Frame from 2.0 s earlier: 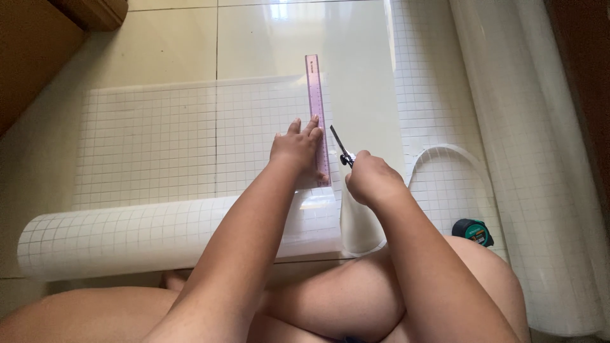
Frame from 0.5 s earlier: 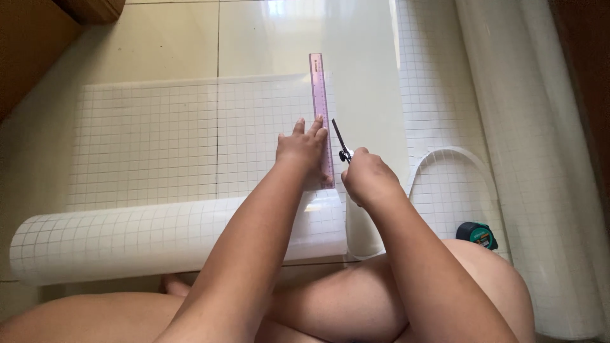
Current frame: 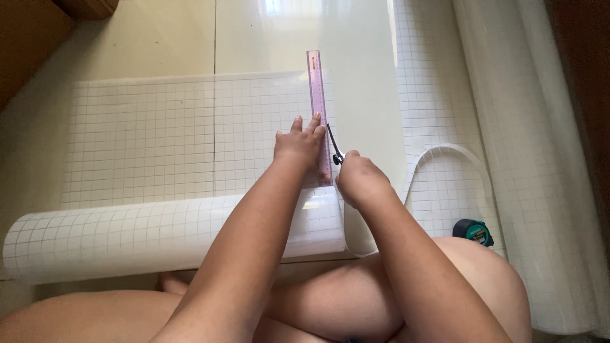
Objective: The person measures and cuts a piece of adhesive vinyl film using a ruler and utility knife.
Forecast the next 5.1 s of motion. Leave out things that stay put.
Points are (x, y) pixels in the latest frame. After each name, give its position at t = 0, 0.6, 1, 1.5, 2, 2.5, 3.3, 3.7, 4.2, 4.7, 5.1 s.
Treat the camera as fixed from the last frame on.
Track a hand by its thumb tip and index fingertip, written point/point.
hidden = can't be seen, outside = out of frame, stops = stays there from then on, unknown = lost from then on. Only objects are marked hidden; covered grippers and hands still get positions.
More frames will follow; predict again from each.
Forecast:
utility knife: (340, 159) (348, 185) (348, 158) (343, 168) (389, 161) (381, 168) (376, 159) (378, 154) (376, 133) (370, 130) (371, 128)
left hand: (327, 183)/(322, 131) (328, 183)/(321, 135) (329, 183)/(322, 133) (328, 183)/(321, 133) (328, 182)/(320, 134) (328, 180)/(321, 132) (329, 181)/(319, 134) (316, 149)/(318, 134) (322, 160)/(318, 105) (320, 153)/(319, 107) (320, 152)/(318, 107)
right hand: (349, 175)/(355, 171) (362, 204)/(365, 204) (350, 175)/(360, 175) (350, 183)/(359, 184) (395, 166)/(399, 180) (385, 170)/(384, 176) (378, 160)/(377, 167) (385, 154)/(385, 160) (374, 137)/(379, 143) stops

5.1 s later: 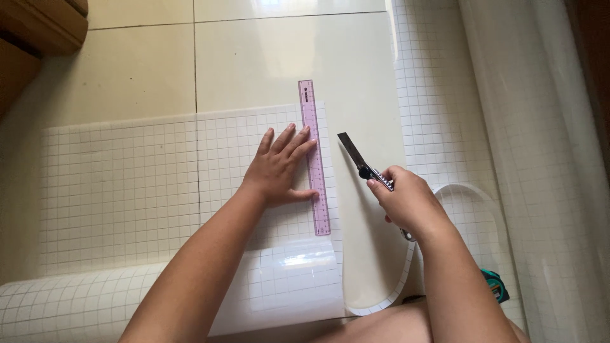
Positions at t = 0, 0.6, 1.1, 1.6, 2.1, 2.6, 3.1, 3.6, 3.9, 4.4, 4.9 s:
utility knife: (374, 176) (374, 178) (373, 178) (375, 176) (375, 175) (352, 179) (339, 190) (350, 220) (357, 201) (340, 189) (356, 230)
right hand: (373, 187)/(379, 190) (372, 186)/(378, 188) (370, 188)/(377, 191) (380, 195)/(379, 187) (381, 195)/(381, 186) (360, 196)/(363, 192) (347, 206)/(351, 205) (356, 244)/(367, 239) (365, 214)/(373, 214) (346, 209)/(355, 203) (377, 258)/(378, 255)

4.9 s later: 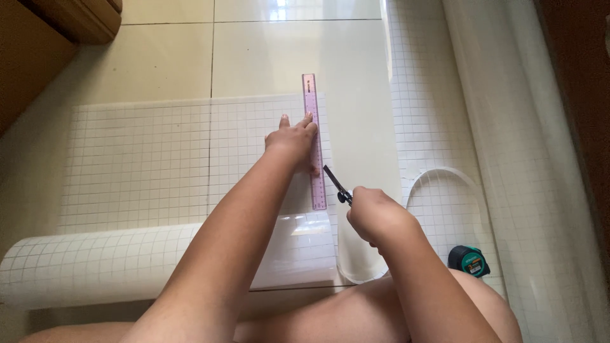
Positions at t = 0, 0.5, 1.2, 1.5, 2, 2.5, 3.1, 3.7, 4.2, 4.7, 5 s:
utility knife: (347, 197) (346, 162) (341, 181) (346, 200) (343, 164) (334, 177) (367, 187) (370, 190) (367, 183) (361, 177) (360, 177)
right hand: (365, 220)/(366, 221) (351, 176)/(357, 176) (356, 202)/(358, 202) (371, 227)/(368, 220) (351, 177)/(356, 179) (346, 192)/(347, 192) (371, 195)/(373, 205) (370, 195)/(369, 204) (365, 189)/(365, 198) (358, 185)/(359, 193) (357, 184)/(357, 193)

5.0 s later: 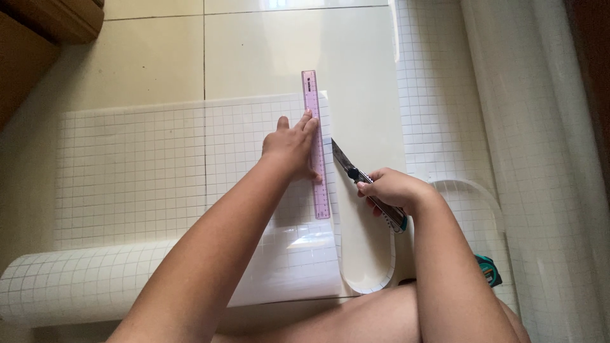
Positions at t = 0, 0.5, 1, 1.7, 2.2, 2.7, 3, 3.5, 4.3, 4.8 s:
utility knife: (364, 181) (347, 147) (326, 126) (324, 131) (331, 156) (339, 194) (340, 162) (325, 120) (337, 195) (333, 137)
left hand: (321, 184)/(314, 124) (318, 182)/(315, 123) (311, 161)/(317, 122) (315, 182)/(316, 122) stops
right hand: (361, 189)/(361, 198) (342, 156)/(354, 158) (335, 139)/(340, 142) (337, 147)/(338, 150) (339, 171)/(343, 172) (345, 214)/(353, 215) (343, 180)/(350, 187) (334, 138)/(336, 139) (343, 216)/(349, 217) (335, 150)/(342, 156)

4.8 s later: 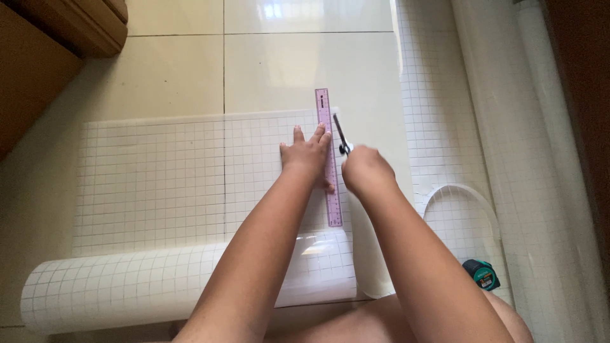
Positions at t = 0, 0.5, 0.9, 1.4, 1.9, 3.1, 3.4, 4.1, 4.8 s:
utility knife: (347, 150) (341, 134) (344, 156) (367, 181) (416, 177) (322, 233) (370, 239) (365, 226) (358, 233)
pink plastic ruler: (329, 157) (328, 157) (328, 157) (328, 158) (308, 161) (303, 167) stops
narrow vinyl offcut strip: (425, 205) (425, 205) (425, 205) (374, 297) (378, 244) (380, 328) stops
left hand: (332, 194)/(329, 137) (327, 191)/(329, 136) (324, 175)/(331, 136) (330, 194)/(328, 137) (301, 195)/(304, 153) (310, 253)/(318, 260) (350, 292)/(342, 253) (350, 279)/(350, 233) (347, 268)/(356, 234)
right hand: (350, 162)/(355, 168) (352, 155)/(351, 153) (357, 179)/(355, 177) (336, 204)/(359, 200) (397, 191)/(418, 188) (325, 236)/(324, 228) (392, 214)/(363, 237) (377, 212)/(375, 230) (381, 203)/(366, 229)

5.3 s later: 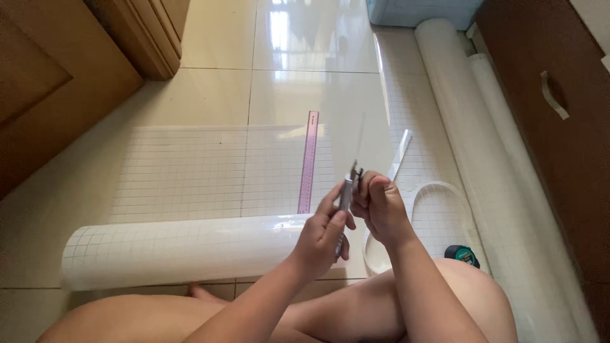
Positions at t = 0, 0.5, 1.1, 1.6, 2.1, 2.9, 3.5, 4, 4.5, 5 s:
utility knife: (349, 183) (330, 177) (337, 182) (349, 185) (349, 189) (351, 193) (344, 186) stops
left hand: (339, 212)/(341, 183) (323, 202)/(324, 176) (331, 207)/(332, 178) (339, 214)/(340, 184) (342, 218)/(344, 188) (341, 208)/(349, 189) (338, 208)/(338, 184) stops
right hand: (386, 171)/(362, 197) (386, 172)/(371, 191) (368, 171)/(362, 171) (373, 163)/(366, 197) (357, 176)/(370, 195) (361, 176)/(362, 196) (353, 171)/(352, 179) (358, 172)/(358, 169) (358, 172)/(360, 165) (360, 170)/(356, 173)

